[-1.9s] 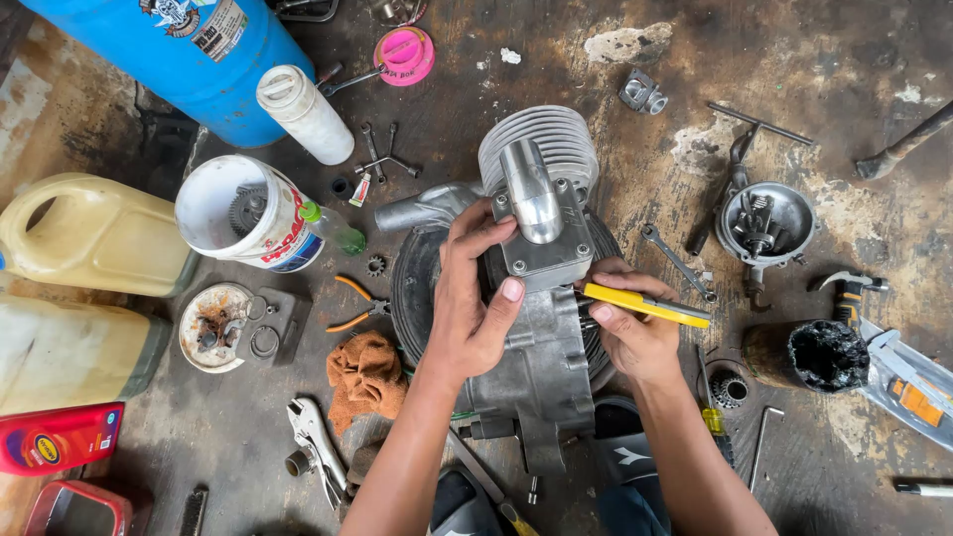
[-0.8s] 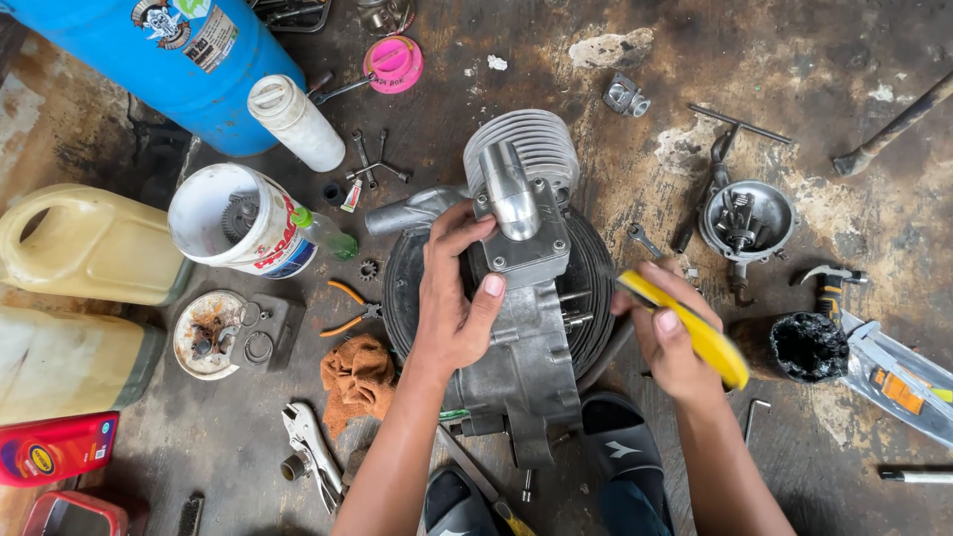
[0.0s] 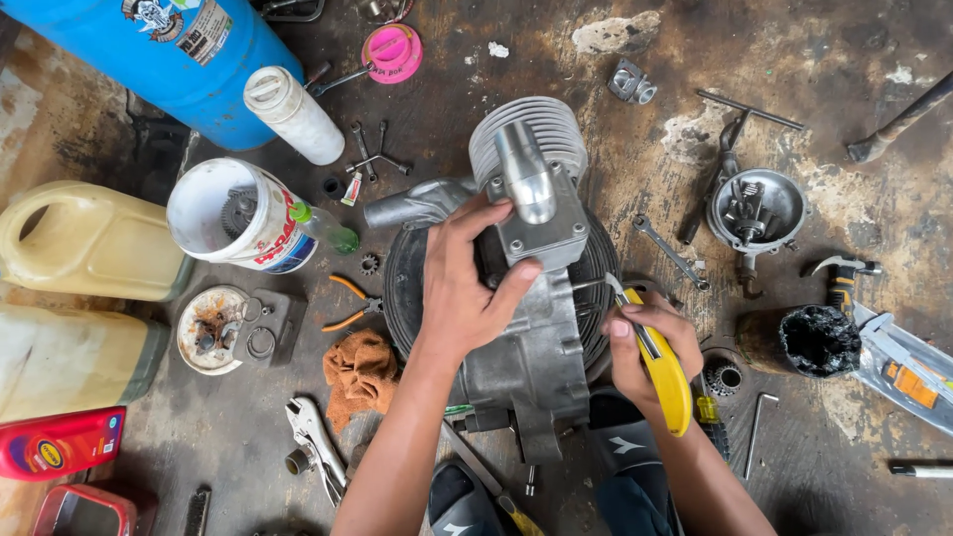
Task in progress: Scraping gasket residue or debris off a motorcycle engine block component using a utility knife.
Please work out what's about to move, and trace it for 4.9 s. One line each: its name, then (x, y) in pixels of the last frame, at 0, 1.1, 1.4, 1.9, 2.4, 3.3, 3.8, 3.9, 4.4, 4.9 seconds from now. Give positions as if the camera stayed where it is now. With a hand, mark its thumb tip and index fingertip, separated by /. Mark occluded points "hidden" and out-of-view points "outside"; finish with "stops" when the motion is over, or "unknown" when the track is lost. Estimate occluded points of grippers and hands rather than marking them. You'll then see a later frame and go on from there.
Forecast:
yellow utility knife: (655, 360) (605, 317) (603, 317) (605, 316) (601, 328) (613, 342) (642, 328) (642, 330) (608, 322) (602, 322)
left hand: (539, 272)/(504, 209) (514, 275)/(480, 219) (514, 276)/(480, 220) (535, 262)/(501, 208) (532, 263)/(501, 210) (525, 270)/(492, 216) stops
right hand: (621, 322)/(631, 310) (578, 311)/(589, 296) (579, 307)/(593, 300) (587, 302)/(603, 303) (577, 303)/(588, 314) (615, 301)/(608, 297) (706, 260)/(637, 272) (655, 293)/(630, 273) (587, 324)/(594, 305) (584, 316)/(589, 309)

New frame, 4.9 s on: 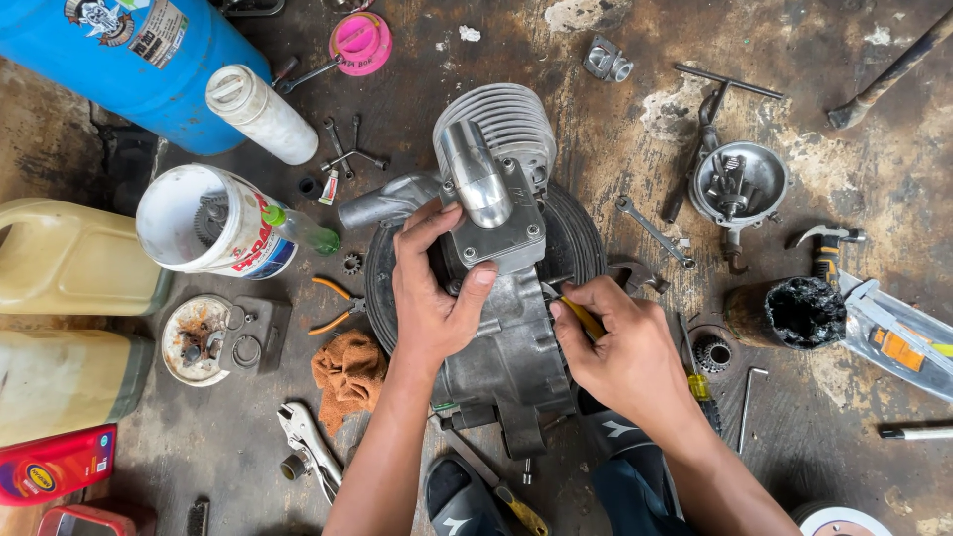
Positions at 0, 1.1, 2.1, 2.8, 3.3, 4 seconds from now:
yellow utility knife: (582, 316) (615, 347) (648, 336) (638, 329) (645, 317) (643, 314)
right hand: (563, 311)/(568, 303) (628, 310)/(607, 277) (580, 301)/(589, 283) (568, 304)/(562, 289) (570, 302)/(573, 287) (569, 294)/(571, 282)

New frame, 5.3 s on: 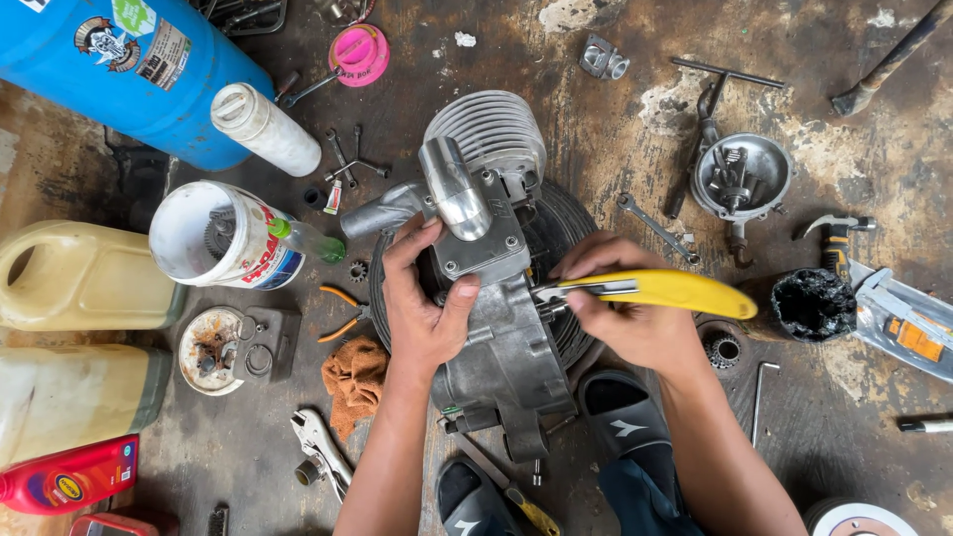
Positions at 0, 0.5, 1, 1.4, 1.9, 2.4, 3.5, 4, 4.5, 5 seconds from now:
yellow utility knife: (652, 289) (589, 350) (568, 351) (670, 357) (640, 336) (633, 345) (630, 344) (633, 343) (623, 355) (635, 352)
right hand: (564, 299)/(567, 282) (561, 294)/(550, 278) (541, 294)/(538, 293) (595, 298)/(577, 287) (577, 312)/(595, 305) (576, 316)/(593, 314) (577, 316)/(589, 313) (582, 314)/(592, 314) (568, 315)/(584, 309) (580, 307)/(591, 302)

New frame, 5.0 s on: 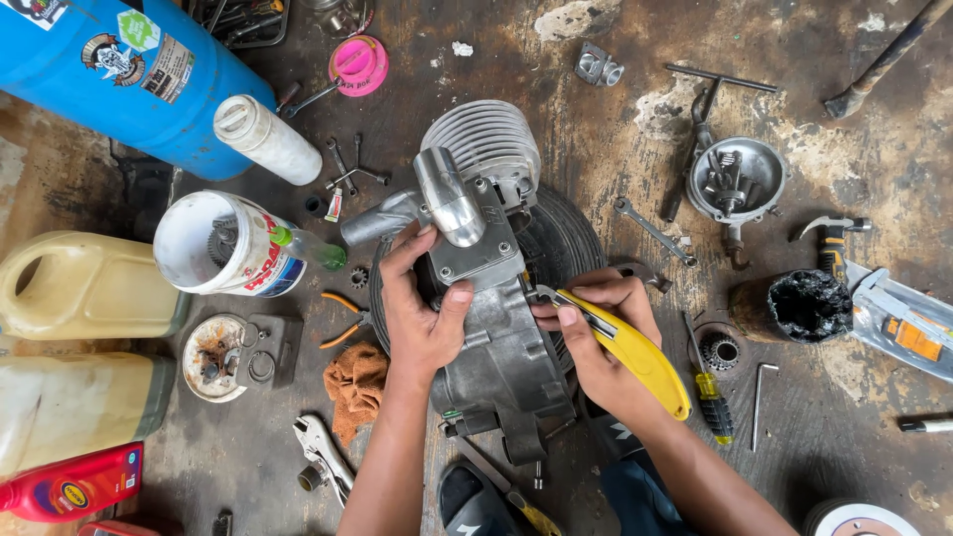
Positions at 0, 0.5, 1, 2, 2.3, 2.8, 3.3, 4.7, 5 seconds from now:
yellow utility knife: (625, 348) (613, 346) (625, 344) (602, 359) (559, 363) (595, 376) (545, 365) (533, 379) (532, 379)
left hand: (469, 287)/(432, 236) (463, 289)/(432, 238) (410, 292)/(431, 234) (423, 287)/(436, 235) (420, 285)/(435, 233) (421, 281)/(434, 230) (424, 279)/(432, 231) (418, 284)/(431, 233) (419, 285)/(434, 236)
right hand: (571, 306)/(581, 301) (553, 313)/(563, 298) (560, 304)/(577, 292) (555, 331)/(570, 310) (533, 325)/(549, 316) (556, 347)/(552, 336) (544, 350)/(534, 334) (523, 313)/(534, 309) (521, 315)/(534, 311)

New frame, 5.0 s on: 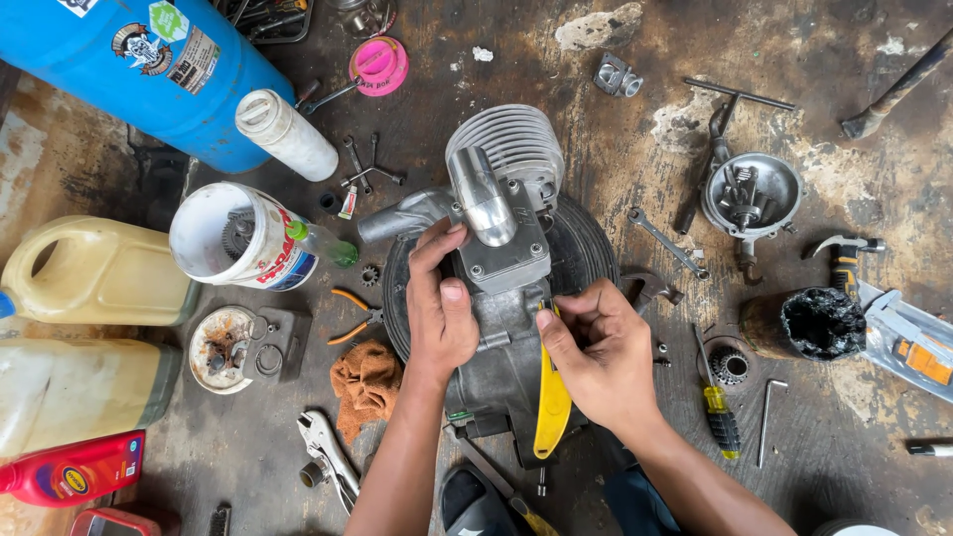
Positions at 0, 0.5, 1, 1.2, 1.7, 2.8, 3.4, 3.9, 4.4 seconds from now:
left hand: (447, 285)/(462, 237) (449, 284)/(462, 234) (446, 284)/(460, 233) (447, 283)/(461, 234) (468, 295)/(460, 232) stops
right hand: (543, 319)/(556, 316) (544, 317)/(557, 316) (544, 316)/(557, 315) (541, 315)/(555, 315) (563, 321)/(575, 318) (544, 316)/(557, 316) stops

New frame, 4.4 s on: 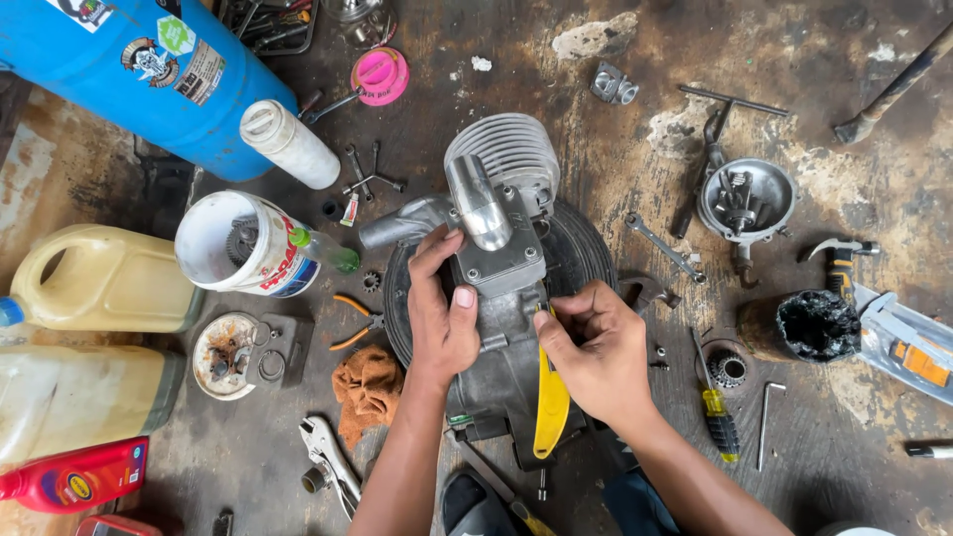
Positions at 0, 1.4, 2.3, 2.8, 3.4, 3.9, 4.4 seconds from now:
yellow utility knife: (551, 386) (636, 326) (629, 333) (623, 348) (601, 352) (615, 362) (566, 337)
gray metal motorcycle engine block: (502, 287) (506, 282) (494, 278) (495, 280) (488, 285) (477, 266) (487, 269)
left hand: (467, 290)/(461, 236) (454, 282)/(464, 228) (451, 283)/(462, 239) (433, 287)/(463, 236) (420, 283)/(467, 233) (416, 262)/(448, 207) (421, 247)/(455, 199)
right hand: (544, 317)/(555, 315) (658, 279)/(660, 265) (635, 305)/(622, 284) (631, 323)/(618, 299) (601, 350)/(604, 307) (615, 333)/(584, 293) (523, 317)/(530, 277)

